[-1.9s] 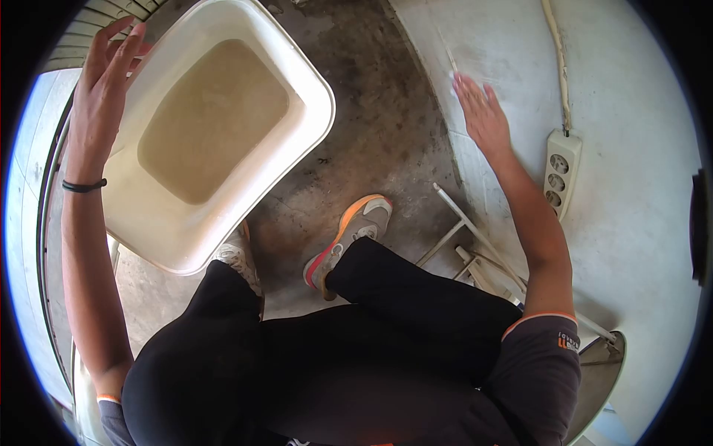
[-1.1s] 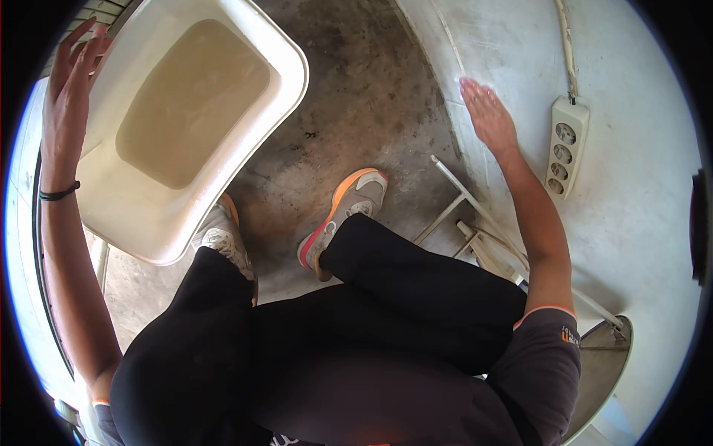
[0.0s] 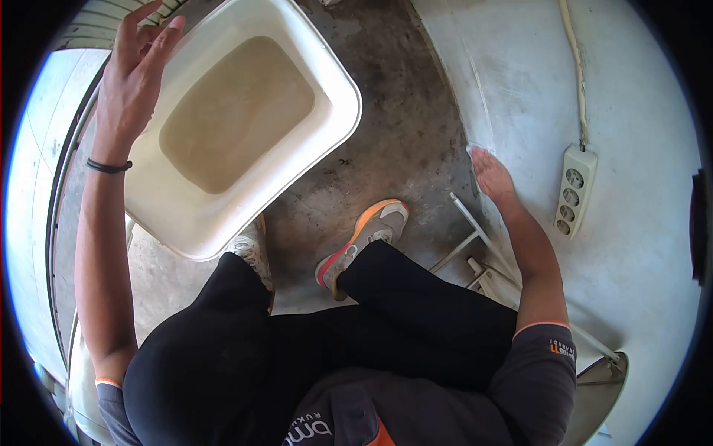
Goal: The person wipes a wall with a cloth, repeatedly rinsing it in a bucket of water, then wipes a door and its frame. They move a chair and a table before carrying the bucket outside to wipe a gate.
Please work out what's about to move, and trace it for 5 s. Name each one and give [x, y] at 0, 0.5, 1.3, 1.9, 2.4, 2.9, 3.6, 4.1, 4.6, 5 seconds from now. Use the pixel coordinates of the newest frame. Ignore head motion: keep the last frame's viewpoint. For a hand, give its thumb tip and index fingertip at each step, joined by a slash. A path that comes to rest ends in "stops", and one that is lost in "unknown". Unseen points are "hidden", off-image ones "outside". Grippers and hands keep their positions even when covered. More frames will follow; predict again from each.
small white cloth: [471, 151] [351, 25] [194, 130] [167, 135] [127, 145] hidden hidden hidden hidden hidden
left hand: [170, 27]/[162, 8] [168, 12]/[168, 19] unknown
right hand: [479, 171]/[475, 154] [401, 39]/[358, 16] [191, 124]/[183, 130] [223, 133]/[237, 124] [93, 161]/[151, 163] unknown

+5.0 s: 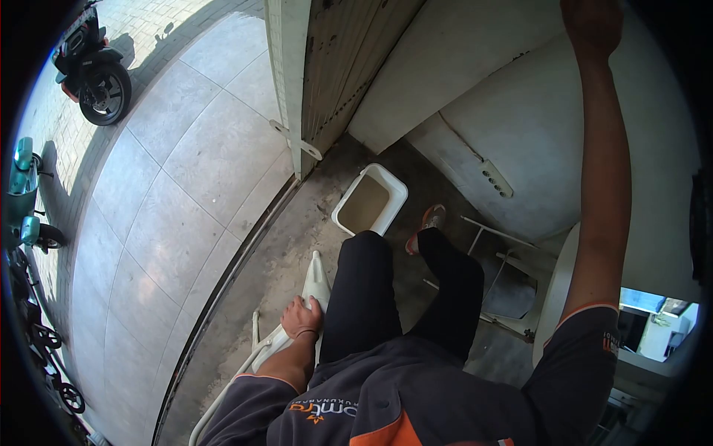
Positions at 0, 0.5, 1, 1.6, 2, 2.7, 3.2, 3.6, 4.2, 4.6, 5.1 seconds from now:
small white cloth: hidden [492, 24] [561, 16] [484, 69] [476, 78] [436, 65] [585, 6] [531, 21] [438, 165] [391, 202] [366, 201]

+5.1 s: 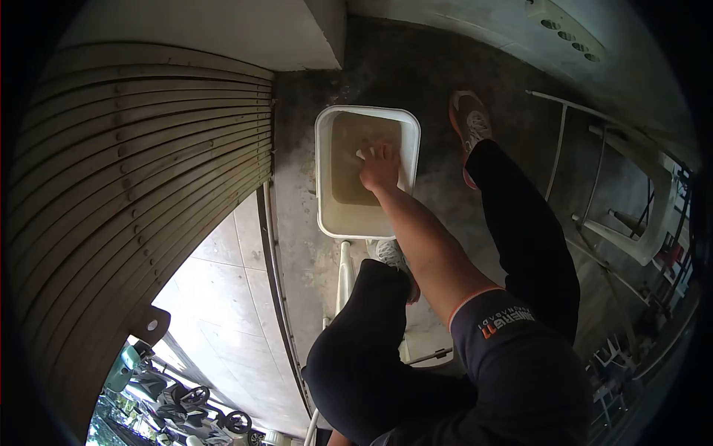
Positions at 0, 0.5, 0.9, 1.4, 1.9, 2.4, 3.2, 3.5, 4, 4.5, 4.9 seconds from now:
small white cloth: [363, 154] [371, 167] [379, 165] [394, 162] [388, 151] [389, 153] hidden hidden hidden hidden hidden
right hand: [368, 163]/[365, 138] [364, 149]/[361, 180] [354, 194]/[359, 219] [381, 251]/[362, 265] [343, 334]/[340, 333] outside/[308, 411] unknown

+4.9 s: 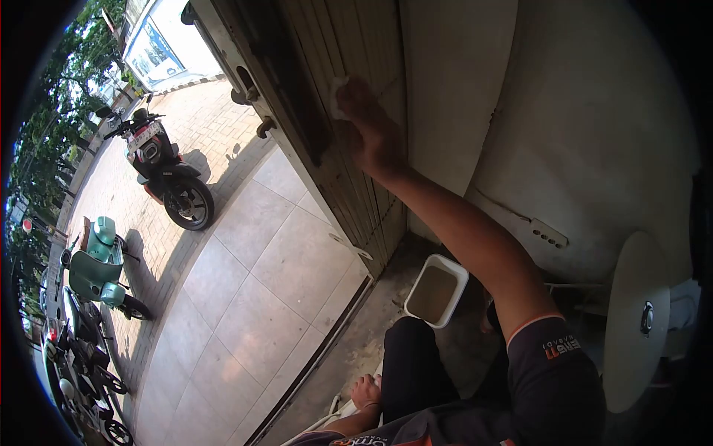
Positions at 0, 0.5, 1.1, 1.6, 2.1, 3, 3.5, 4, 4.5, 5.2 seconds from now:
small white cloth: [339, 97] [432, 217] [429, 300] [429, 300] [429, 300] [525, 305] [641, 380] hidden hidden hidden
white rectangular plastic bucket: [436, 291] [436, 291] [436, 291] [436, 291] [437, 290] [541, 304] hidden hidden hidden hidden
white metal chair: [348, 408] [348, 408] [348, 408] [348, 408] [348, 408] [348, 408] [380, 426] [407, 438] outside outside
left hand: [378, 377]/[372, 381] [378, 376]/[371, 379] [378, 374]/[370, 378] [378, 374]/[372, 373] [387, 367]/[379, 365] [443, 324]/[432, 330] [606, 302]/[583, 309] outside outside outside
right hand: [351, 116]/[341, 97] [434, 224]/[422, 213] [452, 326]/[451, 330] [452, 358]/[455, 363] [448, 297]/[458, 297] [553, 344]/[544, 332] unknown

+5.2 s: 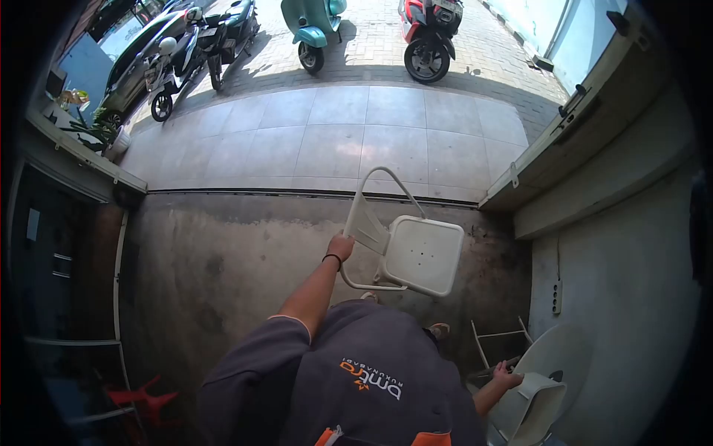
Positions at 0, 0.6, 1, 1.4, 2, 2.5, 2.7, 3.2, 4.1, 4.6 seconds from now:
white metal chair: [422, 255] [418, 245] [416, 235] [412, 223] [422, 243] [425, 245] [426, 239] [456, 230] [549, 280] [584, 292]
left hand: [354, 237]/[350, 237] [356, 238]/[347, 238] [372, 184]/[366, 188] [379, 176]/[377, 180] [378, 175]/[376, 167] [370, 196]/[363, 180] [357, 187]/[363, 176] [437, 203]/[445, 198] [566, 249]/[572, 246] [602, 264]/[609, 263]
right hand: [525, 373]/[510, 373] [369, 246]/[372, 244] [376, 212]/[383, 216] [348, 223]/[363, 232] [351, 238]/[354, 250] [335, 223]/[335, 238] [340, 223]/[338, 239] [423, 240]/[419, 263] [561, 276]/[548, 297] [595, 276]/[583, 286]

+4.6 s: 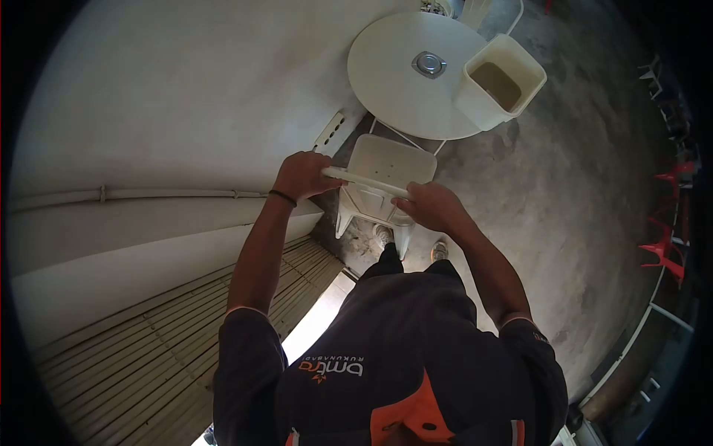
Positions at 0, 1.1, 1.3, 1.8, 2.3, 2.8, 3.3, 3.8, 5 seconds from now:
small white cloth: hidden hidden hidden [491, 96] [491, 96] [491, 96] hidden hidden [558, 62]
white rectangular plastic bucket: [499, 81] [499, 81] [499, 81] [499, 81] [499, 81] [499, 81] [499, 81] [500, 81] [531, 62]
white metal chair: [389, 169] [374, 149] [381, 148] [379, 152] [371, 162] [366, 172] [363, 175] [371, 179] [371, 179]
left hand: [341, 186]/[320, 173] [308, 139]/[293, 124] [316, 137]/[301, 123] [310, 142]/[304, 128] [282, 196]/[278, 190] [272, 229]/[272, 224] [271, 232]/[271, 223] [431, 134]/[403, 115] [546, 43]/[539, 43]
right hand: [395, 203]/[414, 201] [353, 155]/[371, 161] [365, 151]/[382, 157] [360, 164]/[373, 168] [323, 229]/[335, 228] [316, 264]/[325, 264] [312, 270]/[324, 267] [509, 93]/[515, 94] [577, 44]/[578, 53]

